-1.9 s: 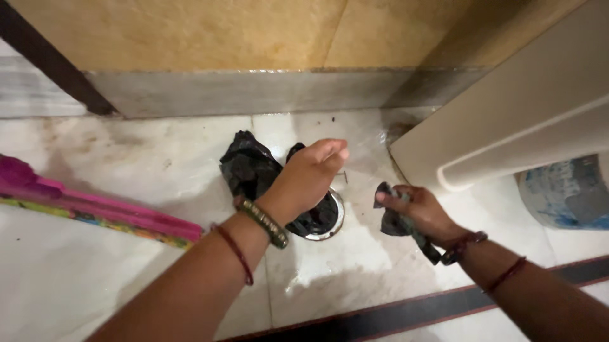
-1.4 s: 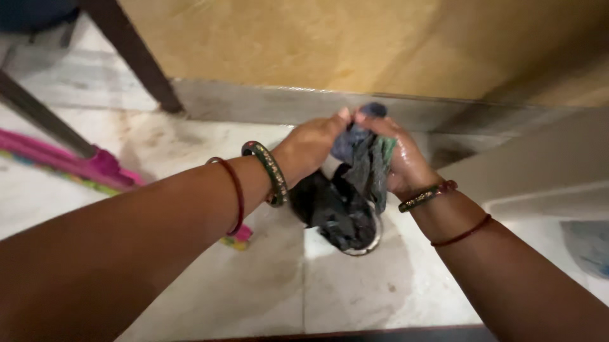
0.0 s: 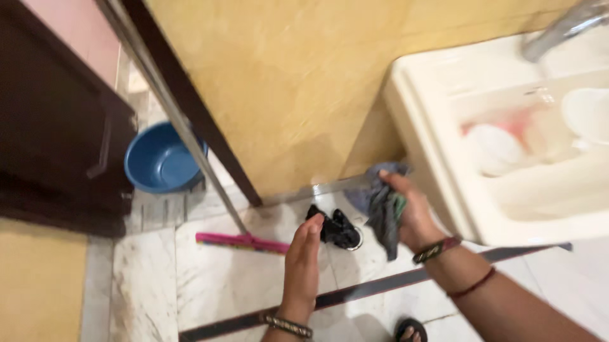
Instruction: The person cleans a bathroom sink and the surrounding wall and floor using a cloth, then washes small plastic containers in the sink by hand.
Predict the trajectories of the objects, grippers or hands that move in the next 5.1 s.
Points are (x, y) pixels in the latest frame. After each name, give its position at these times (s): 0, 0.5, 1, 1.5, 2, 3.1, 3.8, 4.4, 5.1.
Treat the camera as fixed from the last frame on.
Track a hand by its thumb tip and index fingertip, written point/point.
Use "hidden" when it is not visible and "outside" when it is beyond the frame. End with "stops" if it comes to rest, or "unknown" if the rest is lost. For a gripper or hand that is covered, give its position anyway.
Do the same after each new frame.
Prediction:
blue-grey cloth with green scrub pad: (383, 204) (567, 197) outside (552, 99) outside outside outside outside outside
left hand: (312, 225)/(321, 215) (535, 188)/(506, 180) outside outside/(603, 92) outside outside outside outside outside
right hand: (383, 173)/(370, 180) outside/(584, 158) outside (549, 113)/(540, 114) outside outside outside outside outside

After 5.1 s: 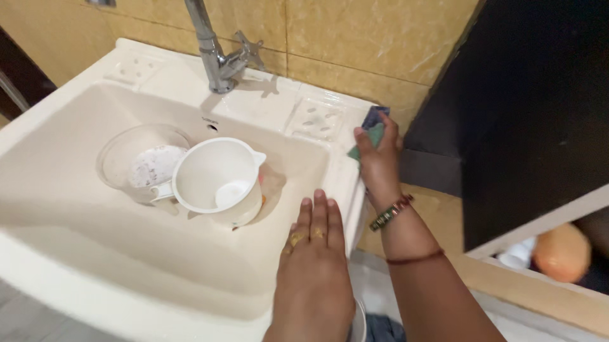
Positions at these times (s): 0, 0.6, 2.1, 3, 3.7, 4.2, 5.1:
blue-grey cloth with green scrub pad: (370, 133) (326, 304) outside (171, 317) (195, 278) (158, 272) (182, 240)
left hand: (336, 258)/(328, 204) (292, 322)/(291, 302) outside (158, 315)/(188, 281) (174, 311)/(192, 293) (179, 305)/(195, 287) (176, 305)/(194, 288)
right hand: (359, 133)/(379, 116) (332, 336)/(328, 294) outside (174, 324)/(150, 322) (194, 288)/(190, 281) (158, 281)/(154, 276) (186, 261)/(184, 254)

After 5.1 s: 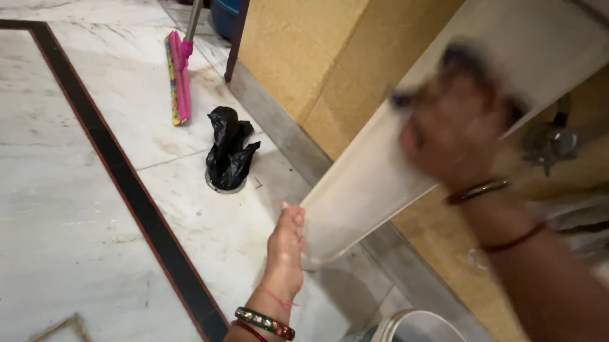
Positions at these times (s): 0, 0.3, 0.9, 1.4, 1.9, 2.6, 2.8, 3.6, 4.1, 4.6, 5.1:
blue-grey cloth with green scrub pad: (462, 85) (333, 228) (331, 182) (284, 231) (282, 233) (381, 214) (373, 230) (411, 273) (383, 231) (436, 194) (349, 259)
white plastic bucket with blue label: (414, 329) (414, 329) (414, 329) (414, 329) (414, 329) (414, 329) (414, 329) (313, 321) (209, 256) (204, 258) (204, 258)
left hand: (284, 207)/(300, 207) (293, 223)/(304, 224) (269, 235)/(278, 236) (250, 254)/(262, 253) (257, 251)/(268, 252) (339, 251)/(343, 253) (380, 280)/(375, 279) (273, 288)/(268, 287) (152, 260)/(143, 261) (348, 273)/(359, 238) (355, 314)/(348, 288)
right hand: (405, 134)/(409, 123) (337, 242)/(322, 231) (312, 197)/(314, 183) (280, 252)/(272, 234) (283, 253)/(277, 239) (395, 232)/(369, 229) (383, 245)/(361, 238) (403, 274)/(405, 253) (392, 224)/(391, 223) (427, 197)/(458, 187) (349, 261)/(357, 247)

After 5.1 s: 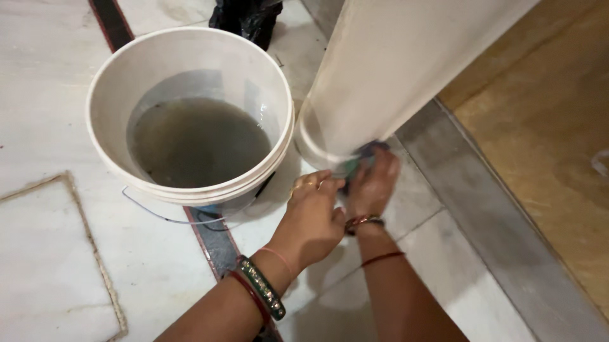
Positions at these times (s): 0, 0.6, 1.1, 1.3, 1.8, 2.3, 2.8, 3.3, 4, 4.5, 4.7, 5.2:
blue-grey cloth with green scrub pad: (362, 160) (371, 166) (424, 142) (500, 51) (368, 153) (376, 160) (411, 142) (412, 176) (403, 155) (420, 168) (373, 179) (443, 145)
left hand: (340, 211)/(339, 181) (346, 203)/(346, 182) (353, 199)/(356, 176) (356, 180)/(363, 159) (347, 178)/(348, 158) (340, 175)/(339, 158) (343, 201)/(343, 188) (356, 212)/(358, 199) (361, 205)/(362, 193) (343, 212)/(341, 199) (353, 201)/(351, 184) (395, 214)/(402, 195)
right hand: (362, 163)/(375, 147) (377, 168)/(382, 153) (447, 134)/(457, 133) (542, 56)/(557, 31) (390, 144)/(388, 136) (392, 145)/(381, 137) (393, 158)/(408, 144) (405, 187)/(404, 178) (385, 178)/(384, 166) (399, 187)/(402, 176) (356, 193)/(366, 181) (444, 176)/(433, 161)

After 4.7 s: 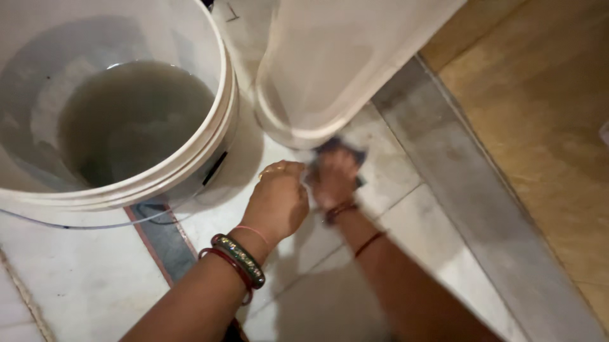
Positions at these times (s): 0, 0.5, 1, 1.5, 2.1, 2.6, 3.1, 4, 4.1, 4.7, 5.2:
blue-grey cloth with green scrub pad: (337, 156) (417, 113) (432, 92) (450, 66) (548, 85) (551, 107) (487, 164) outside hidden outside (509, 24)
left hand: (299, 188)/(299, 166) (354, 199)/(363, 177) (357, 217)/(367, 191) (370, 174)/(387, 150) (377, 219)/(396, 185) (388, 241)/(407, 205) (391, 234)/(412, 196) (595, 136)/outside outside outside (518, 61)/outside
right hand: (317, 172)/(329, 157) (417, 150)/(405, 132) (381, 103)/(371, 84) (431, 108)/(432, 80) (522, 123)/(521, 93) (529, 119)/(531, 82) (472, 177)/(468, 149) outside unknown

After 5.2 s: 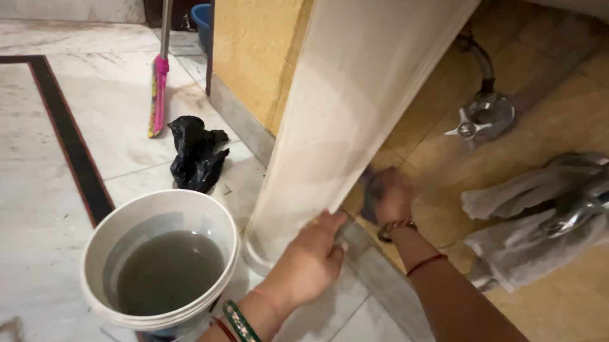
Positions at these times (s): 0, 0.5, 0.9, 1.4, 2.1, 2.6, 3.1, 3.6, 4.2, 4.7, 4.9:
blue-grey cloth with green scrub pad: (372, 192) (356, 181) (382, 125) (516, 142) (442, 151) (468, 127) (461, 95) (455, 104) (462, 83) (458, 85) (468, 88)
left hand: (341, 248)/(344, 217) (347, 208)/(357, 174) (329, 202)/(340, 170) (406, 174)/(416, 137) (464, 147)/(468, 117) (442, 150)/(439, 128) (439, 147)/(437, 126) (426, 148)/(430, 132) (409, 168)/(416, 148) (414, 169)/(422, 153) (418, 168)/(426, 154)
right hand: (377, 179)/(380, 175) (354, 170)/(345, 169) (374, 136)/(373, 129) (496, 138)/(511, 132) (460, 98)/(466, 100) (505, 89)/(513, 92) (465, 47)/(477, 42) (465, 52)/(478, 47) (484, 59)/(497, 57) (473, 99)/(481, 72) (484, 95)/(494, 75)

